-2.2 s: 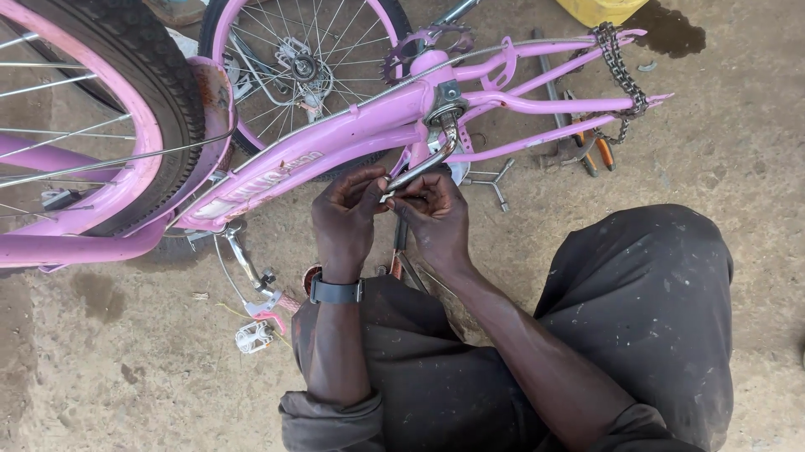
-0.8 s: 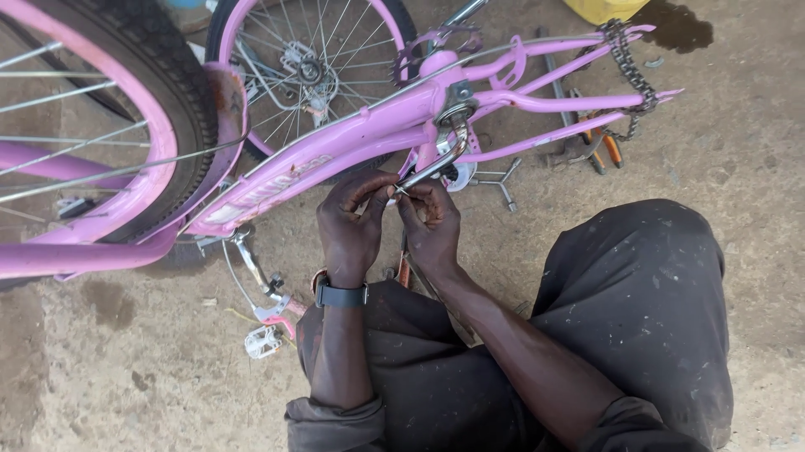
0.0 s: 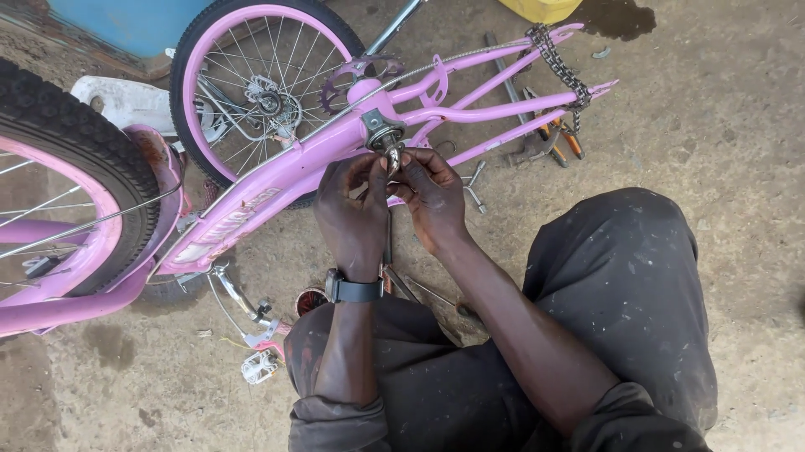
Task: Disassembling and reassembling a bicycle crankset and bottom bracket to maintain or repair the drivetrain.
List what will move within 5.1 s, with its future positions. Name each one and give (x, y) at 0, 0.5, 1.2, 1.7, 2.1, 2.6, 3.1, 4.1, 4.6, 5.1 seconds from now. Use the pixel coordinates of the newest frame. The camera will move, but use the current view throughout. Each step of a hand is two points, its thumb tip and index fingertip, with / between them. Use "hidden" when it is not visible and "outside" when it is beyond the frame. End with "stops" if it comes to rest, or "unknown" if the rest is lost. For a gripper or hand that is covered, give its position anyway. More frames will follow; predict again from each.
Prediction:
chrome one-piece bicycle crank: (392, 158) (393, 156) (395, 165) (352, 194) stops
thin metal washer: (392, 161) (392, 146) (393, 143) (375, 147) hidden hidden hidden hidden hidden hidden
silver ring lock nut: hidden hidden hidden hidden hidden hidden (305, 331) (315, 325) (298, 358) (367, 260)
left hand: (379, 160)/(377, 156) (381, 146)/(376, 152) (376, 149)/(367, 157) (268, 240)/(266, 232) (232, 346)/(201, 336) (239, 375)/(207, 346) (313, 342)/(306, 343) (317, 322)/(319, 331) (316, 350)/(294, 360) (296, 256)/(289, 227)
right hand: (406, 158)/(403, 155) (396, 152)/(390, 149) (408, 142)/(407, 142) (420, 146)/(419, 152) (414, 159)/(423, 167) (216, 378)/(201, 362) (347, 285)/(342, 280) (360, 280)/(352, 280) (323, 309)/(310, 310) (368, 249)/(364, 226)

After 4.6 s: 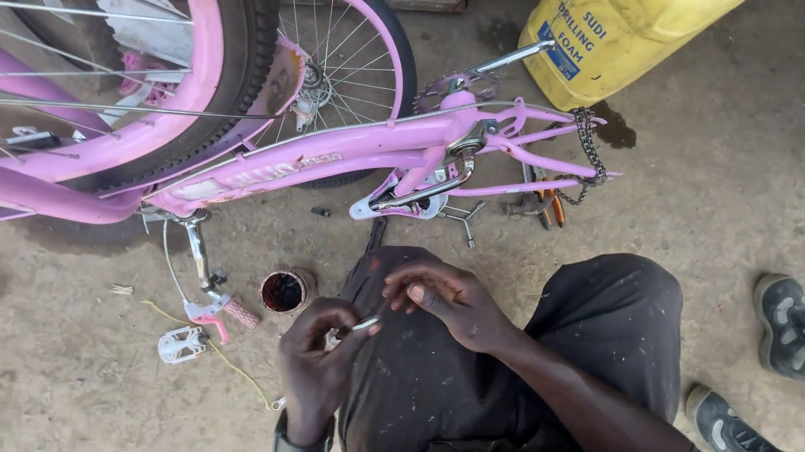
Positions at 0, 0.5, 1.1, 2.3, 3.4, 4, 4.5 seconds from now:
chrome one-piece bicycle crank: (438, 188) (438, 188) (453, 183) (448, 182) (453, 178) (458, 183) (502, 165)
silver ring lock nut: (366, 324) (451, 255) (414, 219) (569, 120) (389, 193) (403, 194) (494, 173)
left hand: (377, 323)/(352, 325) (413, 224)/(424, 196) (404, 193)/(410, 190) (400, 197)/(403, 196) (379, 190)/(387, 188) (398, 187)/(400, 185) (478, 177)/(480, 172)
right hand: (416, 283)/(393, 280) (454, 245)/(454, 224) (410, 223)/(419, 213) (571, 120)/(581, 115) (392, 206)/(394, 199) (405, 205)/(402, 187) (497, 189)/(504, 183)

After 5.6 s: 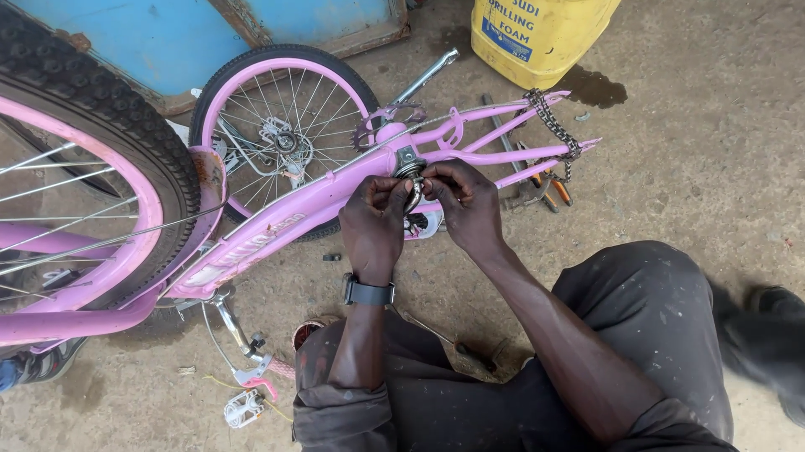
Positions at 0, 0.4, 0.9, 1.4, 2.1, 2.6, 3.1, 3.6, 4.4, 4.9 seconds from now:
chrome one-piece bicycle crank: (415, 197) (411, 201) (408, 205) (410, 203) (403, 206) (403, 207) (396, 212) (402, 216) (394, 218) (391, 215)
silver ring lock nut: (416, 183) (410, 179) (408, 184) (412, 175) (404, 181) (404, 180) (398, 184) (406, 183) (402, 181) (397, 179)
left hand: (407, 184)/(404, 186) (398, 186)/(398, 190) (399, 193)/(406, 200) (383, 195)/(386, 194) (375, 206)/(380, 193) (378, 214)/(384, 207) (373, 220)/(377, 212) (368, 221)/(365, 208) (369, 223)/(370, 214) (387, 222)/(384, 220)
right hand: (428, 178)/(425, 174) (426, 176)/(420, 171) (433, 178)/(432, 167) (453, 174)/(449, 164) (452, 177)/(448, 164) (481, 161)/(476, 153) (431, 175)/(424, 182) (428, 171)/(441, 171) (406, 179)/(429, 172) (407, 185)/(421, 176)

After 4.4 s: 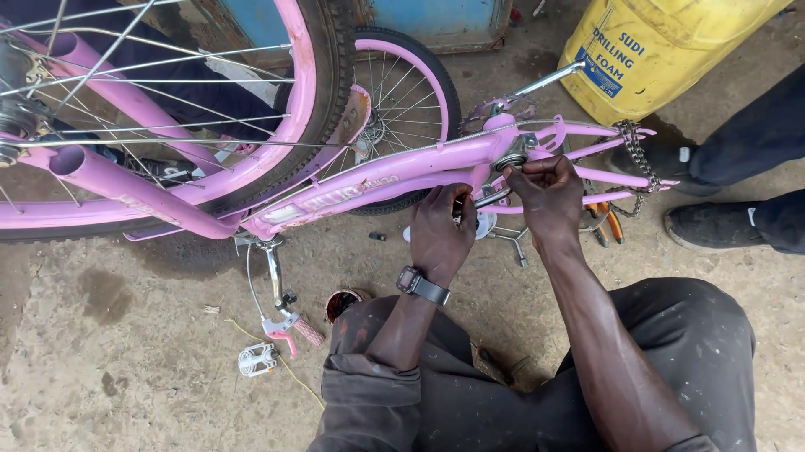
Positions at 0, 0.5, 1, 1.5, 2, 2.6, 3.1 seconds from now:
left hand: (468, 197)/(471, 190) (485, 200)/(481, 198) (487, 202)/(480, 199) (487, 201)/(480, 199) (490, 202)/(481, 200) stops
right hand: (505, 169)/(526, 168) (505, 174)/(523, 168) (521, 157)/(526, 167) (503, 169)/(526, 165) (511, 159)/(524, 169) (518, 163)/(542, 167) (560, 145)/(558, 164)

